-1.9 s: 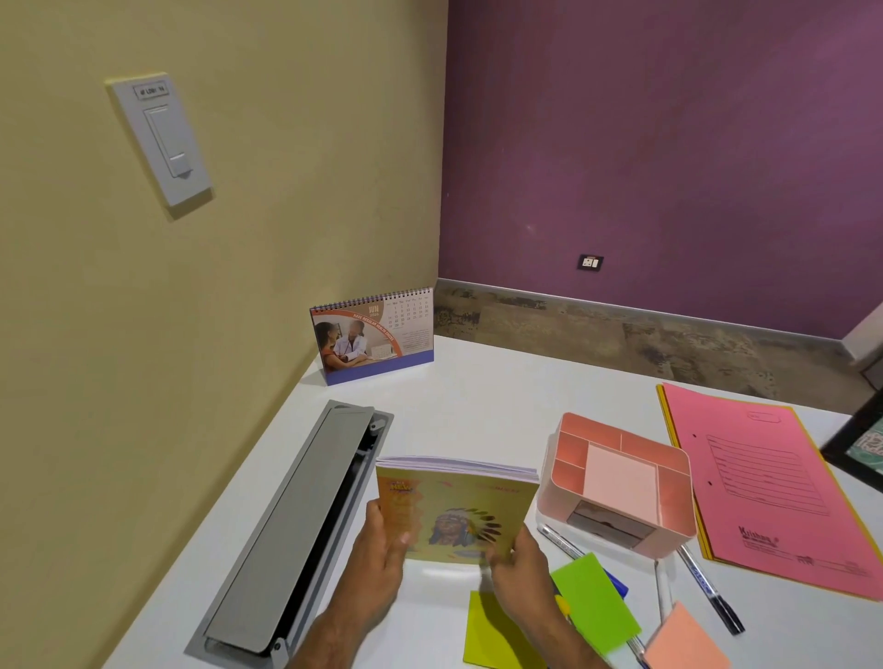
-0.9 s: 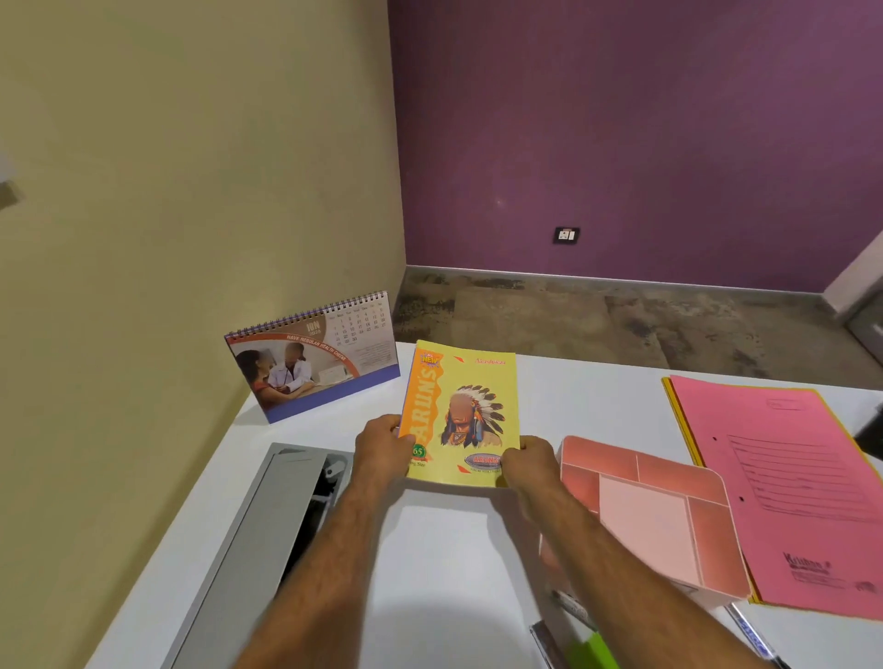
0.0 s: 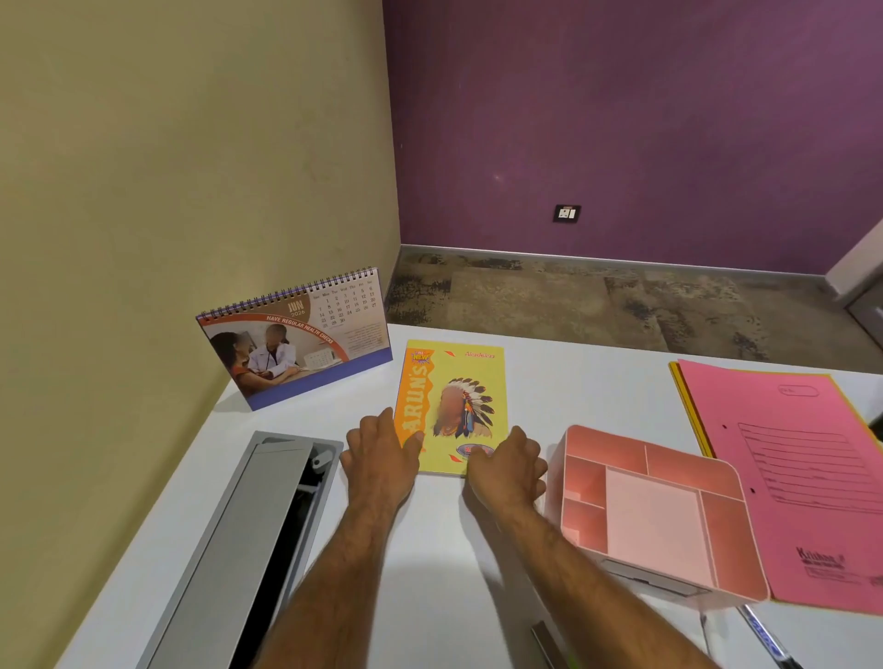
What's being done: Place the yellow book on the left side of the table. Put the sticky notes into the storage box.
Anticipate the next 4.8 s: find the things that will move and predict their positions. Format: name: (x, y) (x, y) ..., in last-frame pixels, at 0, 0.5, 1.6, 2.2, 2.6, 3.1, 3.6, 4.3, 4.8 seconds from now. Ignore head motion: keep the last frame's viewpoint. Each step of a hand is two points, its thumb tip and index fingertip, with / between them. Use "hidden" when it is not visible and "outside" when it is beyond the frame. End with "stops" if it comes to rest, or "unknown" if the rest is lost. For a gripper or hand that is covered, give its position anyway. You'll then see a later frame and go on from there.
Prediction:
green sticky note pad: hidden hidden outside (698, 665) (770, 542) (734, 490) (753, 495) stops
peach sticky note pad: outside outside outside outside outside outside outside (780, 518) (730, 451)
left hand: (418, 431)/(392, 415) (464, 471)/(439, 433) outside/(581, 658) (682, 652)/(675, 636) (734, 524)/(740, 515) (712, 483)/(706, 466) (740, 539)/(753, 498) (753, 473)/(754, 459) (695, 444)/(695, 424)
right hand: (479, 452)/(507, 436) (480, 493)/(501, 442) outside outside outside outside outside (728, 649)/(782, 589) outside

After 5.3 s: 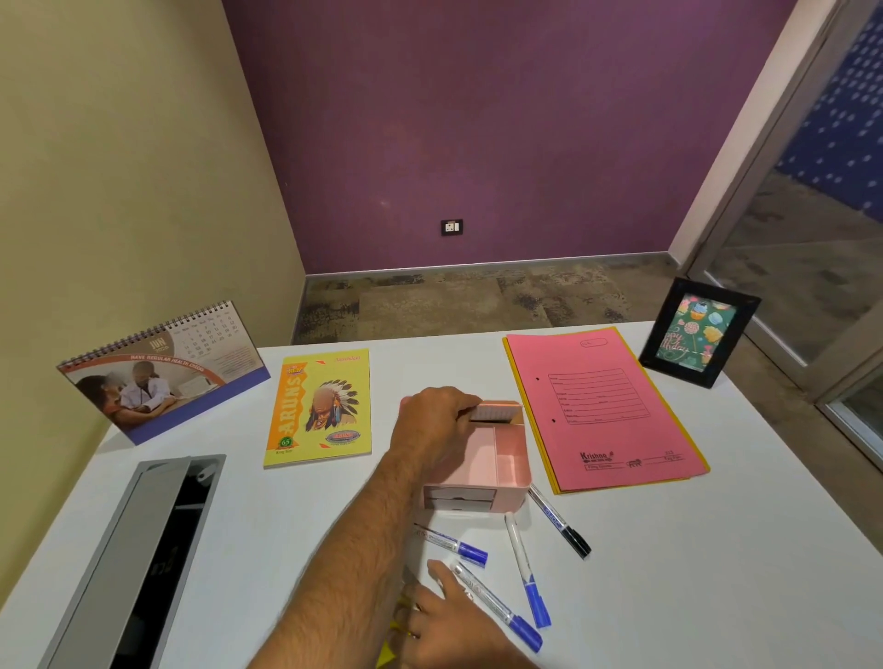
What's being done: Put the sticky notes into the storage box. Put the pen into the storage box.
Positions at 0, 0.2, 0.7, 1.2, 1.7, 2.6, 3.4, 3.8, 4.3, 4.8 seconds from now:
yellow sticky note pad: (393, 639) (395, 627) (481, 456) (492, 405) (490, 402) (498, 412) stops
blue-capped marker: (527, 572) (527, 572) (527, 572) (527, 572) (527, 572) (527, 572) (580, 582) (571, 550) (535, 485) (538, 486)
left hand: (473, 406)/(478, 393) (470, 418)/(472, 411) (467, 406)/(460, 420) (467, 394)/(473, 385) (471, 383)/(477, 379) (481, 428)/(486, 401) (522, 537)/(530, 492) (530, 504)/(525, 482) (514, 461)/(497, 444) (490, 472)/(492, 456)
right hand: outside (407, 662)/(399, 618) (514, 473)/(503, 467) (508, 562)/(514, 528) (498, 630)/(527, 545) (505, 616)/(529, 561) (538, 563)/(549, 547) (529, 526)/(545, 499) (535, 647)/(547, 640) (515, 626)/(521, 615)

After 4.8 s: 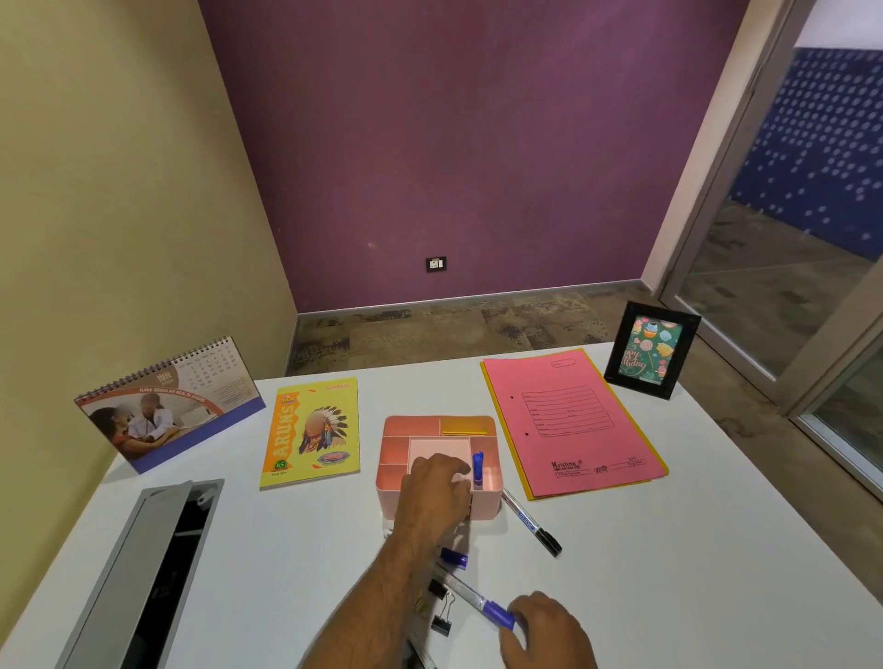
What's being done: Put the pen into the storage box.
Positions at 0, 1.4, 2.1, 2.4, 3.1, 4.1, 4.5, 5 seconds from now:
blue-capped marker: (479, 603) (488, 447) (481, 446) (478, 435) stops
blue-capped marker: (443, 555) (443, 555) (443, 555) (443, 555) (443, 555) (479, 540) (496, 475) (471, 425)
black-capped marker: (531, 523) (528, 518) (535, 532) (531, 482) (470, 431) stops
left hand: (464, 476)/(466, 463) (488, 468)/(479, 456) (481, 486)/(486, 459) (515, 499)/(512, 458) (494, 441)/(487, 427) (474, 470)/(477, 438) (483, 489)/(506, 464) (489, 435)/(477, 411)
right hand: (491, 616)/(497, 608) (541, 572)/(548, 539) (565, 562)/(563, 552) (566, 479)/(561, 482) (481, 555)/(472, 545) (491, 566)/(488, 557) (496, 474)/(508, 473) (479, 539)/(481, 536)

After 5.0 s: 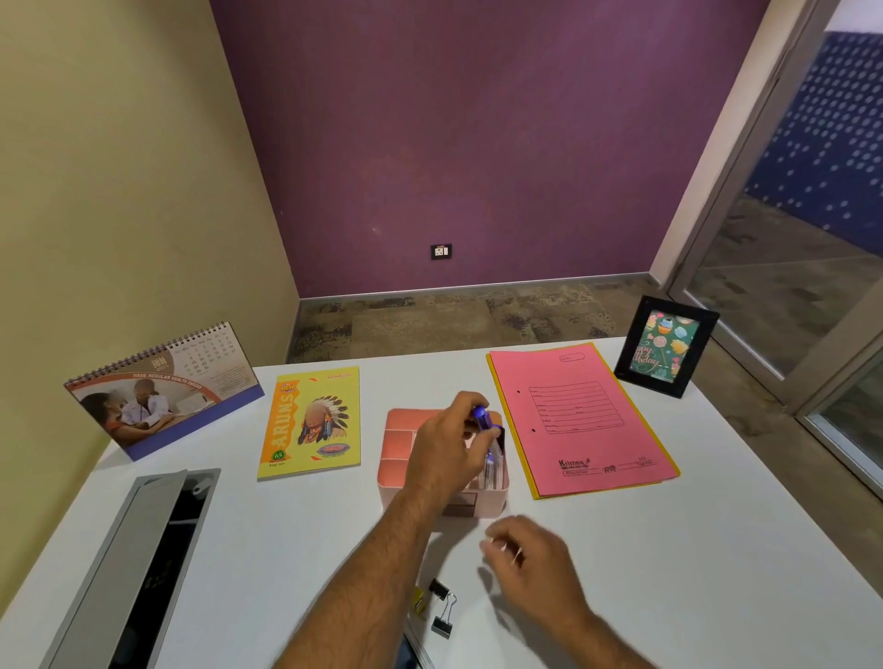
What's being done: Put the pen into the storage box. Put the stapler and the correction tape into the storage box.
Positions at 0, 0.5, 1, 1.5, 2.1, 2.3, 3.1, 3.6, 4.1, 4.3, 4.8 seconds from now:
blue-capped marker: (480, 425) (486, 456) (482, 465) (481, 457) stops
green-capped marker: hidden (422, 661) (432, 652) (498, 524) (516, 461) (500, 444) (483, 467) stops
left hand: (497, 434)/(485, 408) (485, 463)/(487, 436) (485, 468)/(481, 444) (466, 472)/(495, 445) (509, 480)/(519, 451) (508, 464)/(507, 432) (484, 471)/(488, 438) (485, 476)/(472, 428) (381, 510)/(373, 479) (339, 571)/(330, 541) (319, 633)/(298, 596)
right hand: (485, 543)/(486, 539) (429, 638)/(439, 625) outside (477, 527)/(490, 530) (497, 467)/(515, 472) (526, 467)/(527, 470) (535, 581)/(559, 557) (533, 582)/(559, 557) (532, 585)/(554, 586) (522, 596)/(542, 573) (444, 606)/(450, 584)

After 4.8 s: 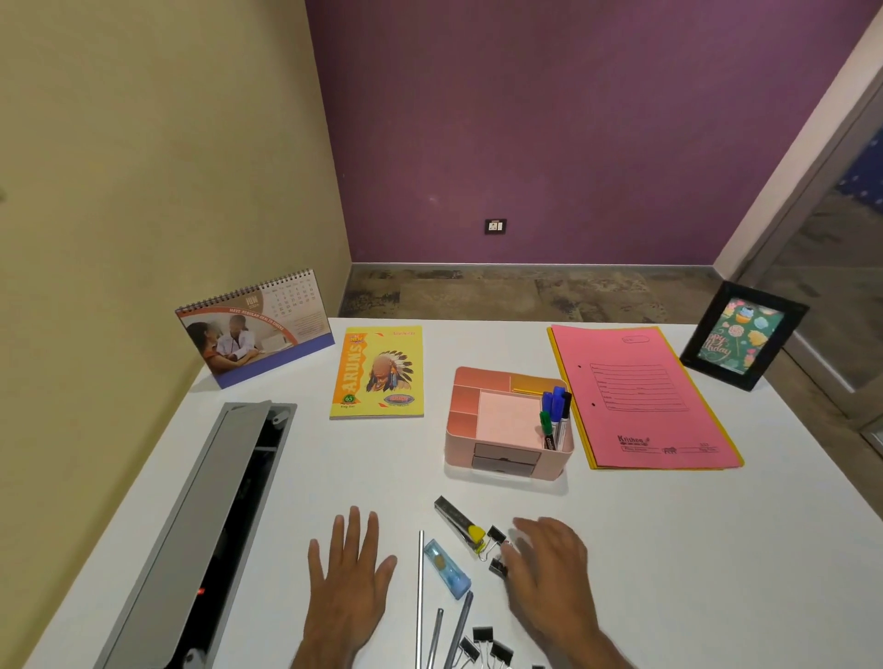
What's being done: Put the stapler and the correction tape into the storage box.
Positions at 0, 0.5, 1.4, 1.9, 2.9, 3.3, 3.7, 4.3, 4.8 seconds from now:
yellow and gray utility knife: (462, 526) (459, 520) (454, 379) (462, 399) hidden hidden hidden (460, 399) (460, 399)
light blue correction tape: (447, 568) (447, 568) (447, 568) (448, 555) (511, 422) (487, 393) (470, 402) (456, 426) (456, 432)
left hand: (387, 555)/(367, 523) (394, 554)/(375, 523) (467, 396)/(457, 357) (466, 411)/(464, 383) (487, 432)/(509, 406) (493, 399)/(493, 375) (474, 412)/(476, 390) (457, 427)/(463, 426) (447, 456)/(437, 442)
right hand: (507, 548)/(511, 531) (467, 531)/(463, 526) (443, 540)/(460, 532) (453, 567)/(460, 548) (499, 421)/(523, 413) (512, 447)/(520, 456) (557, 533)/(579, 540) (557, 531)/(578, 542) (551, 545)/(576, 524)

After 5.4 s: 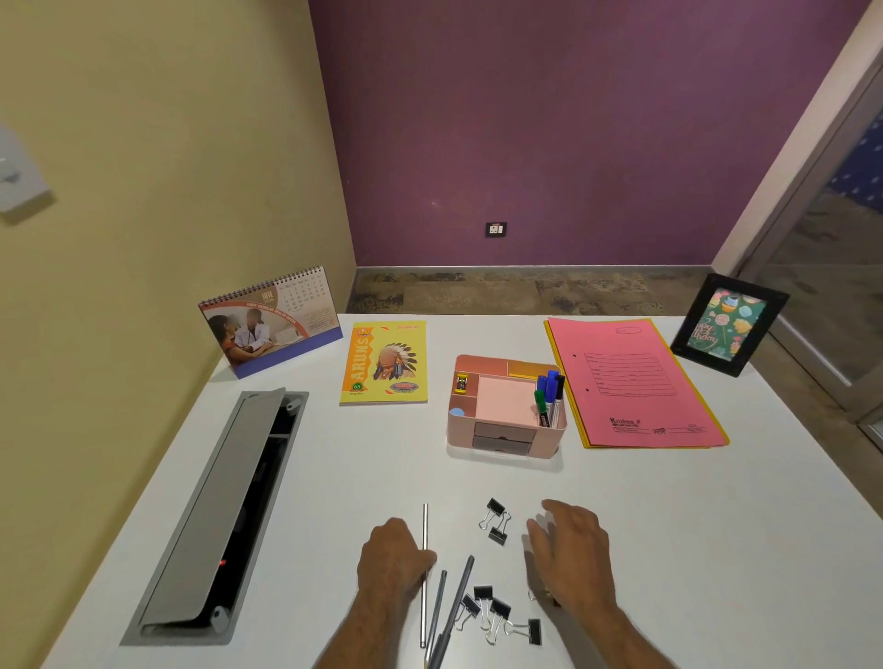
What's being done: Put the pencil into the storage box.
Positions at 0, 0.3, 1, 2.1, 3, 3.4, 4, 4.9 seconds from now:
silver pencil: (424, 575) (422, 532) (480, 463) (504, 376) (507, 367) stops
short gray pencil: (436, 614) (436, 614) (436, 614) (436, 611) (466, 425) (496, 370) (507, 366) (514, 358)
dark gray pen: (453, 611) (453, 611) (453, 611) (453, 611) (453, 611) (453, 611) (454, 608) (472, 439)
left hand: (428, 558)/(409, 550) (413, 564)/(408, 569) (465, 474)/(463, 492) (447, 579)/(434, 563) (456, 430)/(461, 432) (475, 519)/(449, 514) (473, 573)/(454, 554) (449, 431)/(452, 436)
right hand: (533, 531)/(541, 515) (510, 534)/(512, 516) (495, 480)/(495, 473) (507, 361)/(510, 355) (485, 417)/(486, 401) (508, 362)/(503, 356) (507, 363)/(506, 354) (485, 396)/(482, 388)

